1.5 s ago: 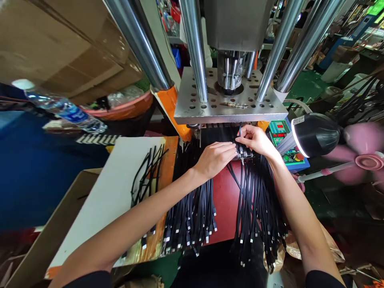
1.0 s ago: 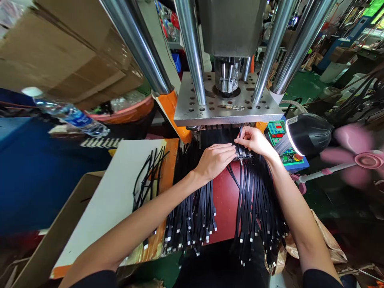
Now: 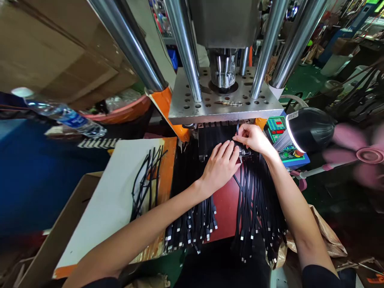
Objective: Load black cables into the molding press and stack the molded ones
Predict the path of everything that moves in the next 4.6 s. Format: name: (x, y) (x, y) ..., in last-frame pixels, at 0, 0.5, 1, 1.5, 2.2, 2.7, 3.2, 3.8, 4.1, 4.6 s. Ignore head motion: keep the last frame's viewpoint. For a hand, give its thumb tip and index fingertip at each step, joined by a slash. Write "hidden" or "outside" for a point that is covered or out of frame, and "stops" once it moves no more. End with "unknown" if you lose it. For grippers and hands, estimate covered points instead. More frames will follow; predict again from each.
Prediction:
pair of flat black cables: hidden hidden hidden hidden (238, 204) (230, 204) (236, 202) (229, 209) (232, 195) (247, 137)
left hand: (238, 162)/(239, 148) (238, 163)/(238, 148) (243, 163)/(237, 144) (233, 130)/(230, 122) (201, 191)/(196, 202) (229, 226)/(225, 240) (227, 236)/(229, 228) (235, 210)/(230, 221) (235, 179)/(229, 190) (232, 125)/(232, 130)
right hand: (230, 138)/(240, 138) (233, 135)/(236, 131) (242, 133)/(233, 126) (239, 121)/(236, 118) (245, 205)/(246, 214) (228, 249)/(233, 259) (225, 222)/(230, 235) (228, 222)/(226, 232) (224, 215)/(232, 227) (247, 149)/(260, 155)

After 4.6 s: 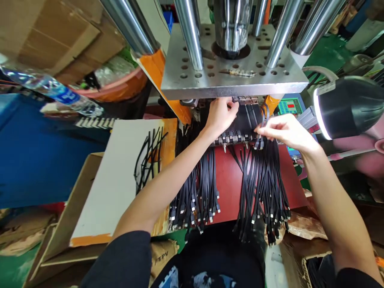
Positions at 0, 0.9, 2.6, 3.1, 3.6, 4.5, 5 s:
left hand: (238, 106)/(238, 112) (256, 147)/(258, 131) (201, 222)/(207, 235) (199, 222)/(202, 226) (210, 227)/(210, 235) (247, 228)/(243, 242) (236, 230)/(233, 236)
right hand: (256, 134)/(270, 141) (262, 121)/(255, 114) unknown

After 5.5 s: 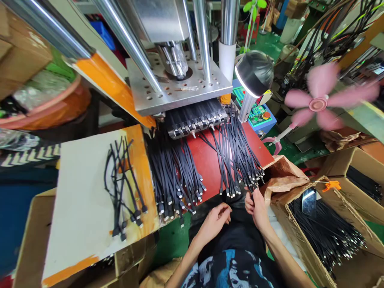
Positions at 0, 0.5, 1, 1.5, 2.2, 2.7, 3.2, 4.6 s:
bunch of black cables with metal plugs: (244, 156) (243, 169) (242, 180) (246, 200) (235, 151) (234, 158) stops
left hand: (231, 208)/(232, 214) (234, 210)/(237, 215) (253, 200)/(256, 209) (242, 239)/(238, 253) (234, 186)/(241, 193) (229, 195)/(238, 196) (236, 223)/(242, 215) (227, 192)/(237, 201)
right hand: (254, 188)/(245, 192) (250, 202)/(247, 211) (251, 230)/(248, 231) (243, 196)/(243, 211) (232, 107)/(231, 113) (241, 156)/(237, 152) (243, 166)/(236, 168) (267, 164)/(262, 163)

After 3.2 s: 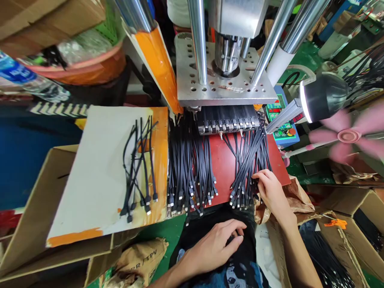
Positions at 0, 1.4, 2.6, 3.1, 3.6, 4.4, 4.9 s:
bundle of molded black cables: (229, 118) (229, 118) (224, 113) (223, 112) (228, 114) (244, 194) (252, 212)
left hand: (241, 239)/(248, 232) (240, 203)/(245, 214) (241, 237)/(244, 233) (244, 262)/(250, 248) (240, 265)/(247, 251) (231, 242)/(267, 202) (258, 228)/(251, 239)
right hand: (260, 180)/(251, 180) (286, 186)/(279, 182) (233, 97)/(233, 92) (233, 90)/(234, 88) (234, 90)/(234, 86) (271, 184)/(270, 189) (301, 163)/(300, 160)

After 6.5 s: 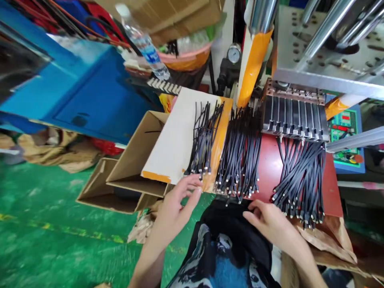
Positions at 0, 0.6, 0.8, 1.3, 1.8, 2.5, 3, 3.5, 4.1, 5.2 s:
pair of flat black cables: hidden (244, 169) (248, 181) (275, 184) (274, 199) (292, 192) (291, 184) (274, 161) (273, 118) (274, 113)
left hand: (202, 190)/(200, 179) (233, 228)/(235, 219) (245, 229)/(247, 215) (269, 209)/(270, 218) (281, 219)/(283, 232) (313, 188)/(303, 191) (318, 192)/(297, 189) (294, 132)/(286, 135) (263, 134)/(273, 126) (273, 142)/(276, 120)
right hand: (245, 205)/(247, 208) (242, 199)/(234, 213) (241, 220)/(240, 235) (280, 212)/(268, 221) (261, 259)/(261, 267) (278, 200)/(268, 204) (281, 194)/(274, 200) (259, 191)/(266, 203) (272, 102)/(277, 112) (288, 124)/(275, 116)

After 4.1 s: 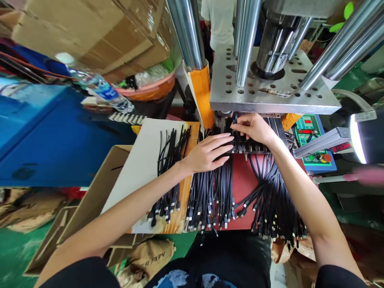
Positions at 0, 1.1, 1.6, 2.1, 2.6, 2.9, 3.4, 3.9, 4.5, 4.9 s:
pair of flat black cables: (234, 140) (236, 133) stops
flat black cable: hidden hidden hidden hidden hidden (271, 181) (286, 190) (317, 224) (258, 216) (240, 195)
flat black cable: hidden hidden hidden hidden hidden hidden (216, 174) (218, 176) (216, 180) (230, 209)
left hand: (227, 157)/(235, 148) (241, 162)/(240, 140) (239, 129)/(238, 116) (236, 116)/(235, 118) (233, 116)/(237, 116) (217, 183)/(212, 189) (219, 182)/(215, 188) (225, 180)/(217, 185) (220, 185)/(216, 187) (240, 211)/(239, 209)
right hand: (227, 126)/(237, 133) (251, 143)/(239, 136) (245, 122)/(238, 116) (251, 126)/(238, 120) (253, 133)/(243, 120) (267, 192)/(272, 193) (288, 197)/(289, 208) (320, 211)/(317, 217) (255, 227)/(262, 239) (238, 235)/(245, 246)

